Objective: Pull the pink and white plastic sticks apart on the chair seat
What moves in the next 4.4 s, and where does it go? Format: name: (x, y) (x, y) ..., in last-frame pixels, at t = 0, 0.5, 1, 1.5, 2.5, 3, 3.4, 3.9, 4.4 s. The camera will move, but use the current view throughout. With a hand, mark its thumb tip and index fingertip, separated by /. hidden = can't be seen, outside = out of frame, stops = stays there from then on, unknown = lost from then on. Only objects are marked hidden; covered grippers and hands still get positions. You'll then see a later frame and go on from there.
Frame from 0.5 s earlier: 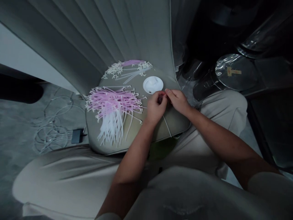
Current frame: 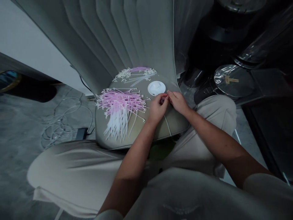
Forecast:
pink plastic stick with white ends: (157, 102) (157, 101) (159, 102) (157, 101) (157, 101) (156, 102) (156, 103) (157, 106) (156, 110)
left hand: (168, 98)/(168, 96) (166, 97)/(166, 97) (167, 97)/(167, 97) (165, 96)/(165, 96) (165, 96)/(165, 96) (166, 97)/(166, 97) (166, 97)/(166, 97) (173, 100)/(173, 101) (216, 146)/(214, 129)
right hand: (167, 91)/(169, 101) (180, 76)/(179, 86) (212, 104)/(222, 95) (209, 94)/(209, 92) (169, 89)/(170, 100) (166, 91)/(168, 102) (175, 84)/(175, 96) (180, 82)/(179, 94) (183, 84)/(182, 96)

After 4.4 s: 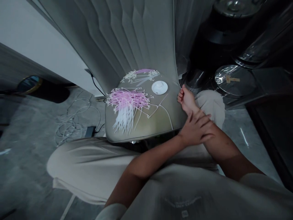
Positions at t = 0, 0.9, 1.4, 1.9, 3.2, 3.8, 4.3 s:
left hand: (215, 138)/(213, 123) (201, 130)/(205, 113) (199, 128)/(204, 117) (195, 130)/(201, 119) (201, 131)/(201, 129) (200, 135)/(205, 135) (199, 135)/(204, 134)
right hand: (183, 82)/(182, 93) (177, 81)/(177, 91) (174, 83)/(174, 94) (165, 92)/(169, 100) (175, 85)/(173, 96) (177, 83)/(176, 94) (175, 85)/(175, 95)

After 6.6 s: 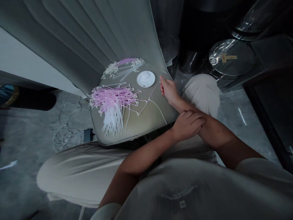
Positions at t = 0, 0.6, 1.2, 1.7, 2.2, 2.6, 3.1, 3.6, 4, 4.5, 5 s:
left hand: (202, 125)/(204, 122) (200, 127)/(201, 126) (199, 127)/(201, 126) (202, 122)/(207, 117) (204, 123)/(211, 117) (204, 123)/(213, 117) (205, 123)/(215, 116) (204, 124)/(214, 118) (202, 125)/(207, 120) (202, 126)/(206, 124) (202, 126)/(206, 124)
right hand: (160, 74)/(162, 87) (160, 76)/(162, 88) (159, 76)/(161, 88) (156, 79)/(159, 90) (156, 80)/(159, 91) (157, 79)/(159, 90) (160, 75)/(162, 87) (164, 72)/(165, 85) (167, 70)/(167, 83) stops

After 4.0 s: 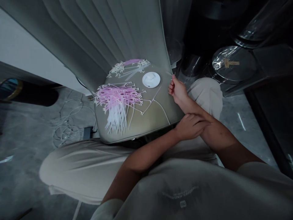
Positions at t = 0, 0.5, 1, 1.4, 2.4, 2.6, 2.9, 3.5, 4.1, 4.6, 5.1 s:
pink plastic stick with white ends: (152, 101) (152, 101) (152, 101) (152, 101) (152, 101) (152, 101) (152, 101) (153, 100) (154, 100) (148, 108) (143, 116)
left hand: (205, 127)/(210, 123) (204, 128)/(209, 126) (205, 128)/(209, 126) (205, 128)/(201, 123) (206, 128)/(207, 124) (206, 128)/(207, 124) (207, 124)/(207, 119) (162, 91)/(158, 90) (159, 94)/(159, 94) (156, 103)/(158, 103) (147, 100)/(150, 102)
right hand: (173, 72)/(172, 84) (172, 72)/(171, 86) (172, 72)/(172, 86) (174, 72)/(174, 83) (174, 71)/(174, 84) (174, 72)/(174, 84) (174, 71)/(175, 83) (171, 68)/(172, 81) (170, 72)/(170, 82) (159, 83)/(163, 95) (159, 81)/(164, 93)

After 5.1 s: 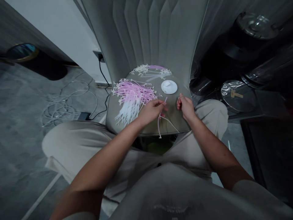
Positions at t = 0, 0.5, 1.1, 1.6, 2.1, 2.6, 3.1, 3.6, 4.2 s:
left hand: (166, 104)/(167, 106) (170, 112)/(169, 113) (172, 110)/(170, 112) (171, 106)/(171, 110) stops
right hand: (181, 91)/(180, 102) (175, 96)/(175, 107) (173, 97)/(173, 107) (173, 97)/(174, 107) (172, 99)/(174, 109) stops

